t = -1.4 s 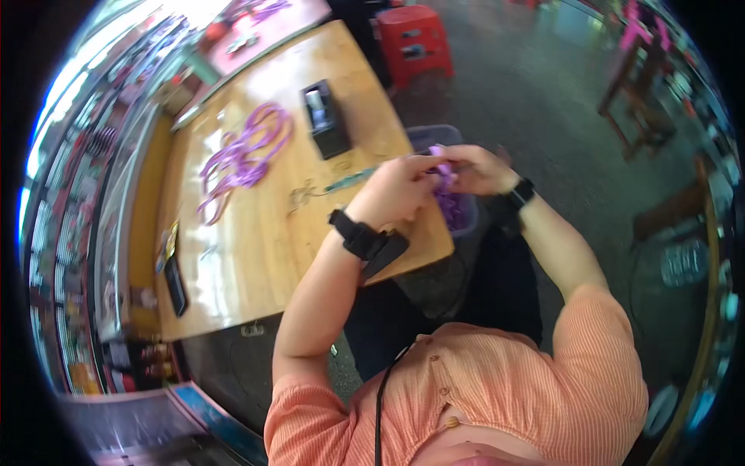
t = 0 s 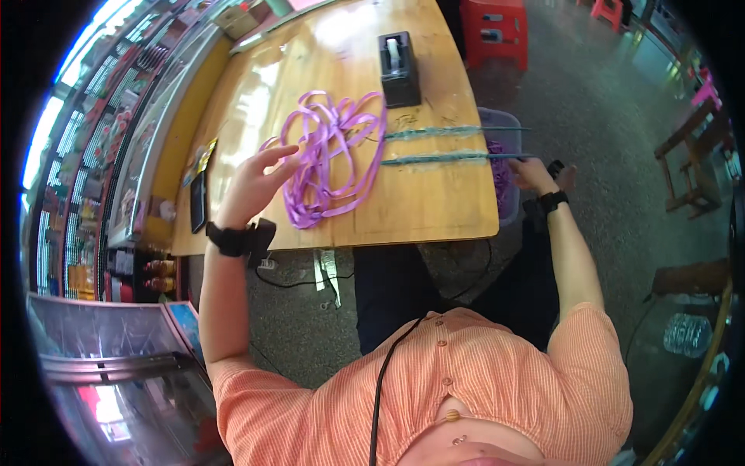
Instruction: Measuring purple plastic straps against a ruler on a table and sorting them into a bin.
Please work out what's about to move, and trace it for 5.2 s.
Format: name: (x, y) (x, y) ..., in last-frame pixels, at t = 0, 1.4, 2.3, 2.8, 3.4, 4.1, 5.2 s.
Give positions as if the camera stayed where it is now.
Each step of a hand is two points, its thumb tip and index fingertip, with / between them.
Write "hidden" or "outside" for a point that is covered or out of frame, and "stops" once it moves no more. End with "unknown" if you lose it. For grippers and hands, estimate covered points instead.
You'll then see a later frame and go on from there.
purple ribbon strap: hidden (456, 141) (537, 281) (456, 348) (537, 283) (535, 174) (511, 137)
left hand: (295, 165)/(295, 152) (491, 68)/(476, 95) outside/(509, 92) (416, 292)/(466, 329) (511, 264)/(509, 245) (519, 181)/(517, 186) (500, 133)/(498, 128)
right hand: (508, 163)/(508, 162) (352, 259)/(348, 242) (572, 219)/(574, 161) (562, 242)/(546, 228) (547, 244)/(536, 248) (553, 185)/(554, 171) (510, 115)/(512, 121)

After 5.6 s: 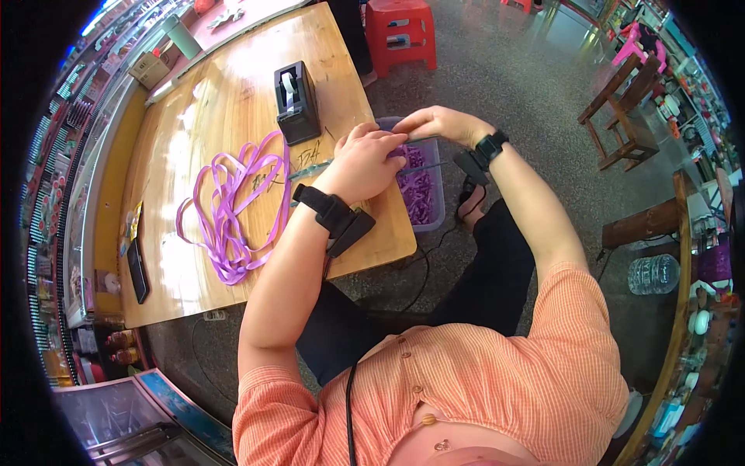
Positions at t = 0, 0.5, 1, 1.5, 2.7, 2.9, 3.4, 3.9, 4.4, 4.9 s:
purple ribbon strap: (405, 151) (401, 149) (399, 177) (414, 229) (421, 230) (419, 229) (423, 240) (433, 241) (423, 140) (403, 152)
left hand: (400, 162)/(404, 138) (400, 158)/(398, 134) (395, 150)/(393, 133) (431, 220)/(437, 206) (438, 277)/(437, 285) (437, 277)/(438, 285) (444, 307)/(434, 308) (458, 336)/(457, 334) (389, 207)/(379, 156) (399, 144)/(395, 133)
right hand: (411, 139)/(396, 134) (404, 154)/(397, 149) (402, 208)/(396, 212) (421, 279)/(415, 284) (400, 167)/(390, 166) (394, 154)/(389, 157) (404, 181)/(402, 194) (446, 267)/(442, 251) (418, 110)/(401, 101) (393, 133)/(390, 134)

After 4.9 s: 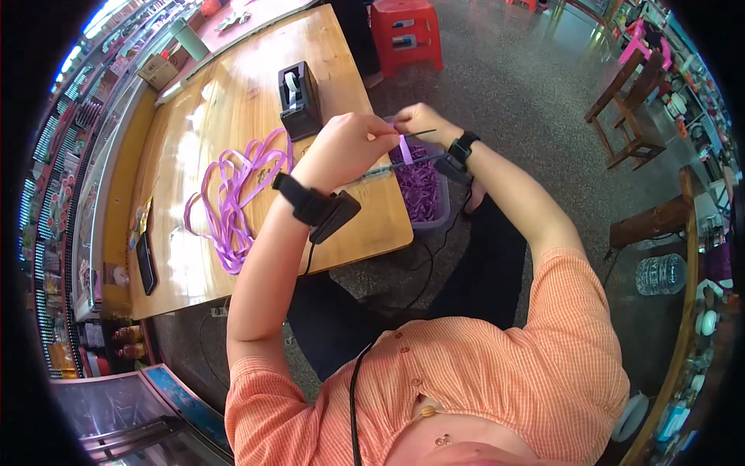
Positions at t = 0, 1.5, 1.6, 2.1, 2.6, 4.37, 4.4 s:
purple ribbon strap: (404, 147) (415, 172) (414, 174) (418, 185) (417, 173) (403, 148) (404, 149)
right hand: (396, 129)/(393, 131) (427, 202)/(425, 195) (427, 206)/(424, 198) (431, 238)/(423, 240) (438, 217)/(428, 200) (410, 167)/(402, 167) (410, 167)/(403, 170)

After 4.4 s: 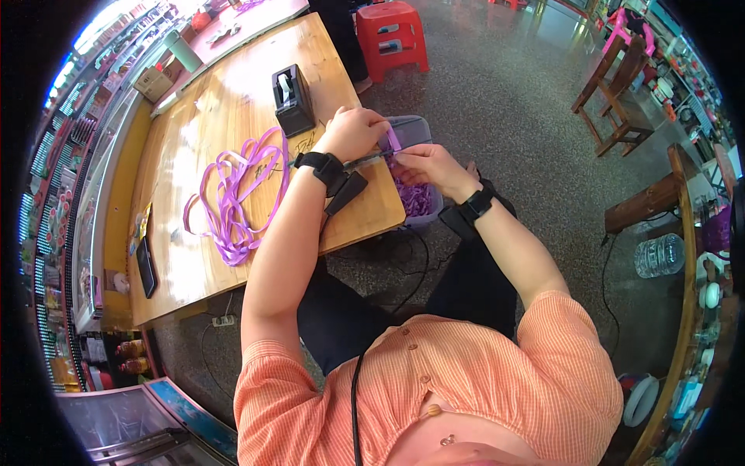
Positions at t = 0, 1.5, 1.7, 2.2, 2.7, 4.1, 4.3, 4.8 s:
small piece of clear tape: hidden (290, 89) (289, 89) (299, 113) (349, 99) hidden hidden hidden
left hand: (383, 125)/(380, 125) (402, 153)/(408, 177) (402, 154)/(409, 177) (413, 135)/(413, 167) (407, 154)/(404, 178) (398, 154)/(400, 166) stops
right hand: (399, 158)/(393, 161) (293, 93)/(302, 96) (291, 91)/(298, 94) (300, 116)/(307, 120) (349, 102)/(357, 108) (397, 138)/(389, 142) (392, 140)/(386, 146) (422, 114)/(405, 125)

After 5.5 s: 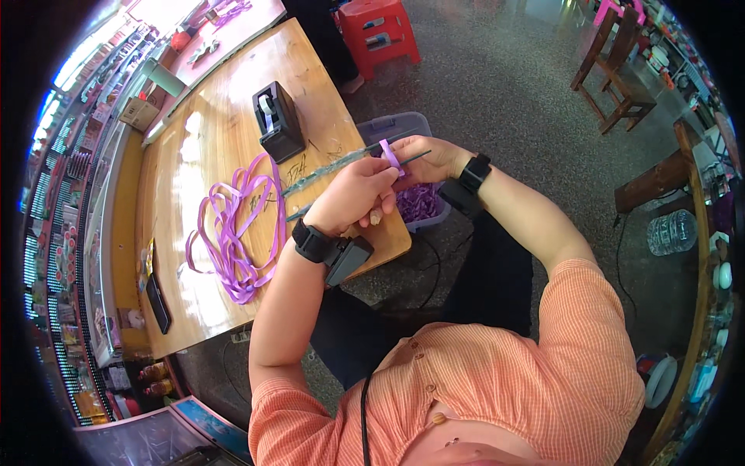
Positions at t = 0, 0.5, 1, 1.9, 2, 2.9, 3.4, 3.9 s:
purple ribbon strap: hidden hidden hidden hidden (250, 192) (366, 193) (376, 168) (381, 172)
left hand: (394, 171)/(400, 179) (397, 173)/(401, 177) (397, 172)/(401, 176) (283, 196)/(282, 188) (257, 207)/(251, 201) (297, 179)/(300, 172) (289, 194)/(284, 185) (223, 224)/(215, 210)
right hand: (391, 152)/(381, 161) (402, 145)/(385, 157) (388, 132)/(385, 157) (419, 144)/(421, 152) (414, 162)/(421, 160) (406, 146)/(387, 132) (457, 122)/(446, 114) (467, 128)/(457, 121)

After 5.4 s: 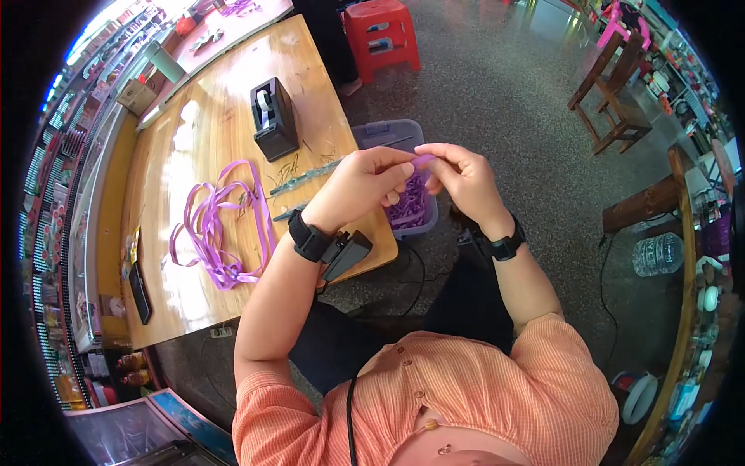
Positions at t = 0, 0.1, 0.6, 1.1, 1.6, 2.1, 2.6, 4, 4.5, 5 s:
purple ribbon strap: (421, 163) (420, 165) (409, 173) (429, 192) (408, 156) (390, 165) (400, 209) (403, 215) (402, 220) (408, 231)
left hand: (409, 167)/(414, 166) (404, 166)/(410, 166) (406, 165)/(415, 180) (408, 171)/(414, 169) (382, 153)/(388, 149) (377, 159)/(382, 144) (375, 155)/(380, 138) (422, 277)/(422, 275) (422, 270)/(419, 271) (430, 288)/(424, 287)
right hand: (427, 163)/(417, 153) (434, 159)/(425, 155) (423, 192)/(415, 164) (439, 148)/(432, 139) (408, 141)/(395, 135) (383, 172)/(377, 173) (414, 255)/(411, 262) (411, 240)/(406, 239) (380, 164)/(376, 161) (389, 178)/(386, 176)

